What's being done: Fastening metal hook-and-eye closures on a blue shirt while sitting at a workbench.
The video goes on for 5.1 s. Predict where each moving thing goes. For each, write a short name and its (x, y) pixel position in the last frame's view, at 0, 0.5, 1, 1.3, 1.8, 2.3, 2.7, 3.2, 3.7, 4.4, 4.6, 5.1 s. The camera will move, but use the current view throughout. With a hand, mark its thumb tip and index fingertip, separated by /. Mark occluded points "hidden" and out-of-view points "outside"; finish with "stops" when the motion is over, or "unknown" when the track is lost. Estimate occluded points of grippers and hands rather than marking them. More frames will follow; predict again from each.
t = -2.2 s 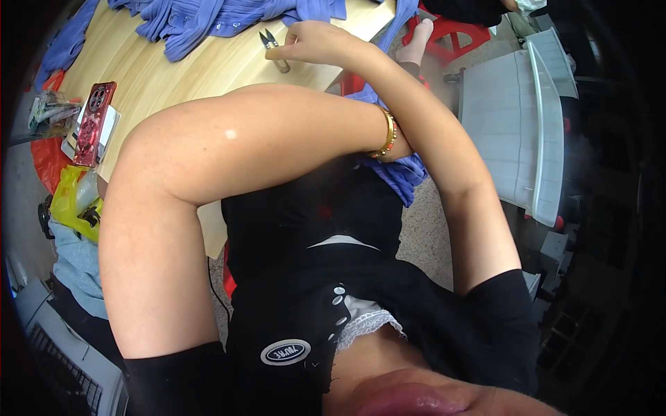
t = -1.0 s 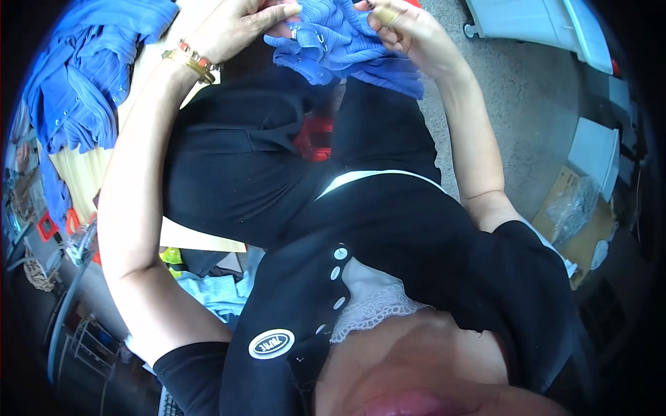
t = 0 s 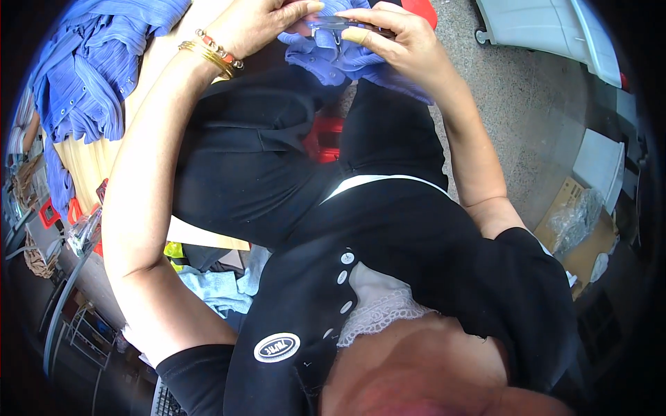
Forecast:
blue shirt with hook-and-eye closures: (335, 54) (334, 57) (366, 48) (366, 63) (349, 52) (353, 45) (370, 40) (360, 29) (344, 35) (336, 41) (336, 42) (341, 40)
small metal thread snips: (335, 23) (332, 27) outside (198, 42) (191, 50) (185, 57) (179, 63) stops
left hand: (316, 2)/(311, 10) (321, 3)/(315, 13) (335, 35)/(327, 32) (339, 65)/(338, 60) (308, 13)/(319, 11) outside (338, 21)/(306, 7) outside outside outside outside outside
right hand: (349, 36)/(346, 16) (351, 34)/(350, 17) outside (210, 32)/(198, 32) outside (339, 4)/(338, 5) outside outside outside outside outside outside

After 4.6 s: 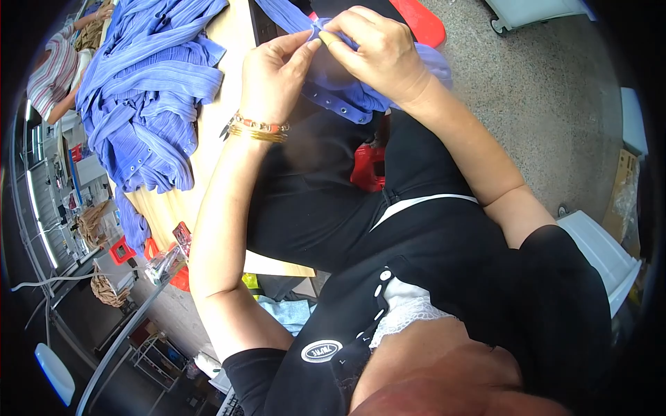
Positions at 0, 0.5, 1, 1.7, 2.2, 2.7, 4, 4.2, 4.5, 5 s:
blue shirt with hook-and-eye closures: (346, 87) (348, 85) (356, 77) (363, 67) (374, 71) (353, 78) (352, 78) (354, 82) stops
left hand: (316, 43)/(310, 35) (318, 46)/(311, 35) (316, 44)/(310, 33) (297, 49)/(300, 39) (333, 50)/(326, 46) (275, 26)/(276, 33) (291, 42)/(296, 40) (295, 44)/(298, 43) (309, 41)/(311, 45) (314, 44)/(316, 48)
right hand: (328, 35)/(335, 29) (326, 31)/(328, 29) (336, 20)/(332, 21) outside/(345, 1) (358, 4)/(349, 5) (360, 62)/(338, 34) (331, 42)/(317, 35) (330, 48)/(315, 42) (335, 47)/(325, 38) (335, 46)/(329, 36)

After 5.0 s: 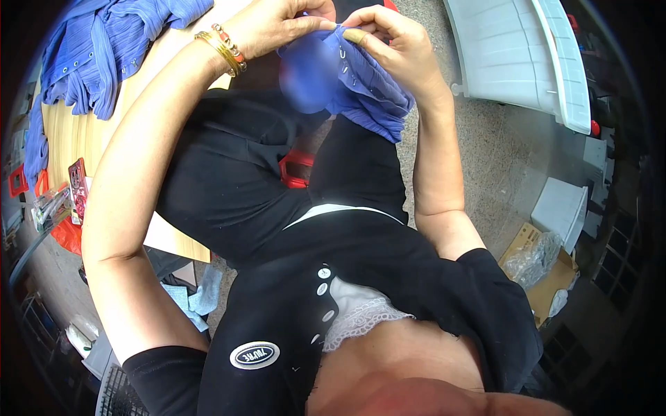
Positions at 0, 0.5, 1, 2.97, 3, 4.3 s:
left hand: (332, 23)/(327, 28) (330, 24)/(331, 23) (317, 12)/(312, 14) (322, 16)/(324, 7) (322, 17)/(324, 8) (320, 22)/(324, 16)
right hand: (348, 36)/(349, 24) (359, 27)/(360, 20) (358, 46)/(364, 31) (345, 17)/(356, 10) (346, 16)/(355, 11) (355, 29)/(357, 19)

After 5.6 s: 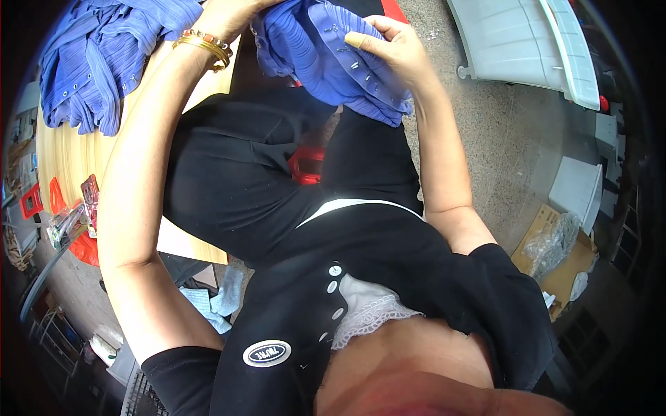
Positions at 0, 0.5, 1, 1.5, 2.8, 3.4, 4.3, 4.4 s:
blue shirt with hook-and-eye closures: (331, 60) (338, 47) (333, 51) (333, 61) (333, 59) (344, 63) stops
left hand: outside outside (314, 10)/(323, 9) (322, 15)/(328, 15) (314, 13)/(311, 10) (328, 35)/(332, 24) (328, 28)/(341, 22) (319, 32)/(328, 23)
right hand: (350, 41)/(346, 29) (353, 13)/outside (353, 28)/(346, 7) (355, 24)/(353, 12) (377, 21)/(372, 17) (369, 16)/(364, 9) (375, 29)/(380, 16) (386, 27)/(389, 14)

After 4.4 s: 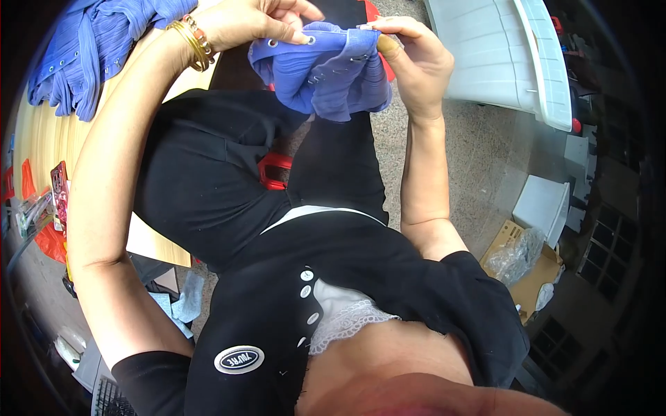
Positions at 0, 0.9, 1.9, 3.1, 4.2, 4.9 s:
blue shirt with hook-and-eye closures: (323, 71) (323, 76) (337, 56) (336, 68) (323, 61) (324, 59)
left hand: (304, 36)/(314, 29) (322, 26)/(327, 31) (311, 32)/(322, 17) (319, 12)/(321, 27) (306, 2)/(325, 10) (288, 26)/(291, 29)
right hand: (371, 38)/(376, 25) (341, 47)/(340, 35) (382, 13)/(387, 8) (377, 26)/(379, 16) (339, 37)/(345, 20) (386, 21)/(378, 10)

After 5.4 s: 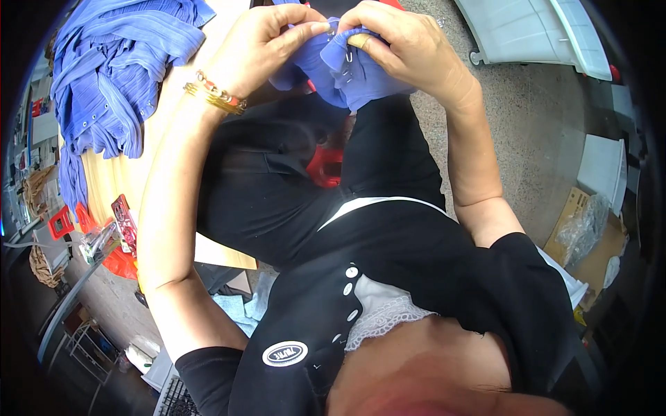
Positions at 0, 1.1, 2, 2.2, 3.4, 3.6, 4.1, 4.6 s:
blue shirt with hook-and-eye closures: (341, 68) (357, 58) (343, 58) (336, 62) (336, 65) (337, 65) (351, 48) (340, 52)
left hand: (313, 31)/(319, 26) (322, 49)/(320, 26) (288, 12)/(307, 18) (295, 16)/(315, 16) (307, 29)/(319, 27) (311, 31)/(324, 31) (311, 28)/(306, 15) (308, 38)/(305, 37)
right hand: (354, 35)/(347, 22) (358, 5)/(355, 2) (353, 32)/(354, 4) (344, 37)/(338, 5) (358, 40)/(357, 28) (358, 40)/(358, 29) (361, 17)/(360, 12) (335, 8)/(337, 0)

